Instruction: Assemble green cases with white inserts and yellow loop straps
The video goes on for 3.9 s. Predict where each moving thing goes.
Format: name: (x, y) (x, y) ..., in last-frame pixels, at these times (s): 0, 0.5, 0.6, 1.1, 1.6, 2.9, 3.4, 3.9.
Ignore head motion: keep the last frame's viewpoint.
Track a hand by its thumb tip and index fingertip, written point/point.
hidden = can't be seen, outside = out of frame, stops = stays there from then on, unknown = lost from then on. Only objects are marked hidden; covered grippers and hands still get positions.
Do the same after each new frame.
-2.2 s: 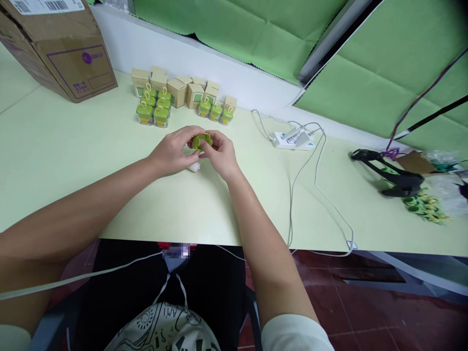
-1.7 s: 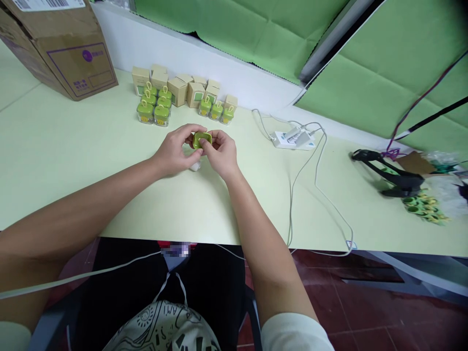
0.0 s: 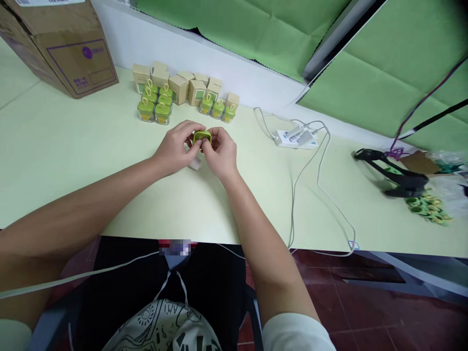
green lid with yellow loop: (202, 137) (206, 138) (206, 138) (194, 122) (193, 124) (197, 131) stops
white insert: (195, 164) (195, 164) (195, 164) (195, 164) (212, 139) (208, 132) stops
left hand: (197, 144)/(204, 134) (198, 152)/(210, 131) (199, 152)/(209, 131) (199, 137)/(193, 116) (198, 138)/(192, 117) (205, 137)/(201, 129) (204, 135)/(203, 133) (205, 134)/(203, 136)
right hand: (201, 137)/(205, 137) (202, 134)/(207, 136) (203, 134)/(207, 136) (200, 144)/(201, 145) (205, 135)/(208, 141) (206, 129)/(200, 124) (203, 132)/(193, 130) (203, 131)/(197, 129)

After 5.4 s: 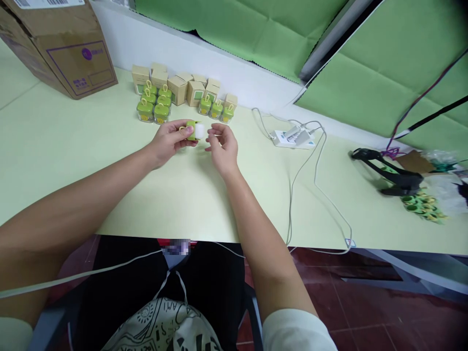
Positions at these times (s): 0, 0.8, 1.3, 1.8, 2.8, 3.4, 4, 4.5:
green lid with yellow loop: (192, 130) (194, 132) (197, 131) (196, 134) (197, 138) (215, 137) (209, 132) (201, 133)
white insert: (200, 131) (201, 135) (205, 135) (204, 138) (204, 143) hidden hidden (196, 139)
left hand: (198, 128)/(199, 128) (199, 126)/(194, 131) (199, 127)/(193, 133) (200, 126)/(193, 135) (197, 133)/(190, 137) (191, 151)/(192, 137) (197, 154)/(194, 136) (197, 152)/(196, 141)
right hand: (211, 129)/(212, 127) (189, 144)/(196, 124) (192, 141)/(199, 124) (193, 144)/(196, 126) (186, 144)/(193, 129) (204, 130)/(213, 134) (205, 129)/(208, 128) (196, 134)/(203, 129)

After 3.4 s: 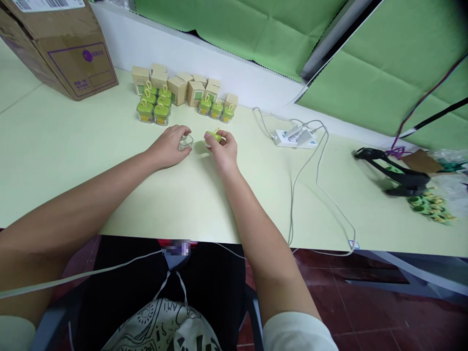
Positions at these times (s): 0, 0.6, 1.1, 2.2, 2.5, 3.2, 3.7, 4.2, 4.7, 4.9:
green lid with yellow loop: (215, 137) (208, 131) (200, 133) (192, 137) (192, 139) (189, 141) (192, 143) (194, 147) (229, 124) (235, 122)
clear plastic case base: (186, 142) (190, 142) (187, 143) (185, 142) (185, 143) (186, 146) (190, 150) (193, 153) (226, 129) (232, 127)
left hand: (191, 151)/(192, 137) (197, 154)/(194, 136) (197, 151)/(196, 141) (199, 147)/(193, 138) (200, 149)/(192, 139) (199, 150)/(194, 140) (199, 152)/(199, 140) (191, 143)/(196, 139) (192, 140)/(193, 144) (192, 141)/(193, 146)
right hand: (204, 129)/(213, 133) (204, 128)/(208, 128) (195, 134)/(203, 129) (199, 131)/(196, 131) (196, 132)/(197, 134) (193, 132)/(195, 139) (192, 134)/(198, 142) (198, 140)/(199, 143) (239, 122)/(233, 122) (245, 121)/(240, 121)

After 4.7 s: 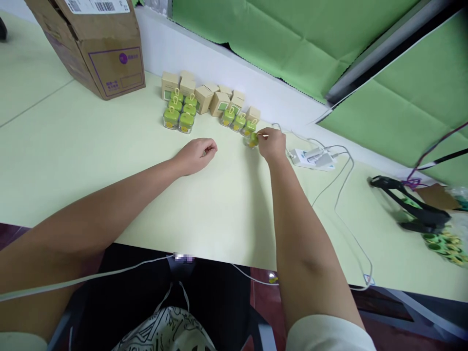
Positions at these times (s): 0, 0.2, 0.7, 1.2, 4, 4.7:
green lid with yellow loop: (253, 138) (258, 137) (259, 131) (259, 132) (250, 131) (250, 131)
clear plastic case base: (249, 143) (254, 142) (256, 136) (256, 137) (247, 138) (247, 138)
left hand: (214, 151)/(214, 155) (214, 152)/(214, 156) (214, 153)/(214, 158) (215, 153)/(213, 158) (249, 195)/(237, 208) unknown
right hand: (260, 136)/(254, 135) (266, 135)/(260, 135) (266, 129)/(261, 128) (267, 130)/(262, 129) (170, 87)/(154, 137) (156, 106)/(149, 146)

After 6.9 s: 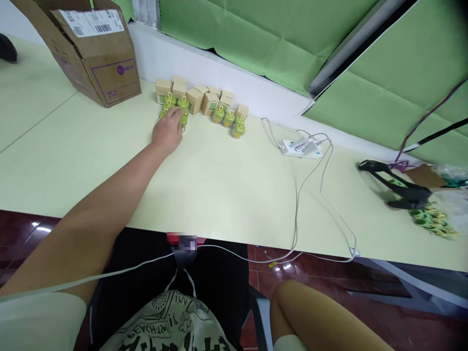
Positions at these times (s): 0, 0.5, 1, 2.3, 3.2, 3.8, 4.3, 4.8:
green lid with yellow loop: (183, 120) (189, 129) (201, 141) (204, 137) (203, 139) (208, 146) (205, 152) (206, 149)
clear plastic case base: (183, 128) (188, 137) (198, 149) (214, 151) hidden hidden hidden (218, 152)
left hand: (185, 122)/(189, 114) (187, 126)/(192, 127) (198, 136)/(203, 137) (201, 126)/(199, 127) (198, 130)/(198, 129) (209, 150)/(215, 143) (204, 154)/(212, 152) (205, 153)/(213, 153)

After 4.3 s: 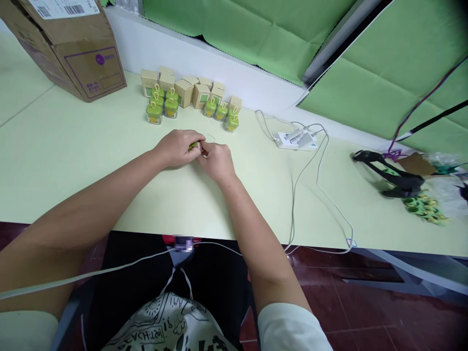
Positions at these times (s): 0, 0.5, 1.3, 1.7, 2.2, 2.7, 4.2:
green lid with yellow loop: (194, 145) (194, 142) (195, 137) (192, 133) (189, 135) (190, 136) (201, 137)
white insert: hidden hidden (205, 140) (208, 140) (227, 146) (217, 148) hidden
left hand: (196, 149)/(204, 147) (197, 148)/(205, 148) (203, 135)/(204, 136) (203, 131)/(199, 136) (201, 133)/(196, 140) (203, 135)/(197, 143) (201, 125)/(204, 133)
right hand: (197, 152)/(197, 153) (198, 152)/(196, 153) (196, 140)/(201, 142) (202, 138)/(208, 142) (224, 149)/(227, 143) (219, 154)/(217, 146) (198, 137)/(198, 140)

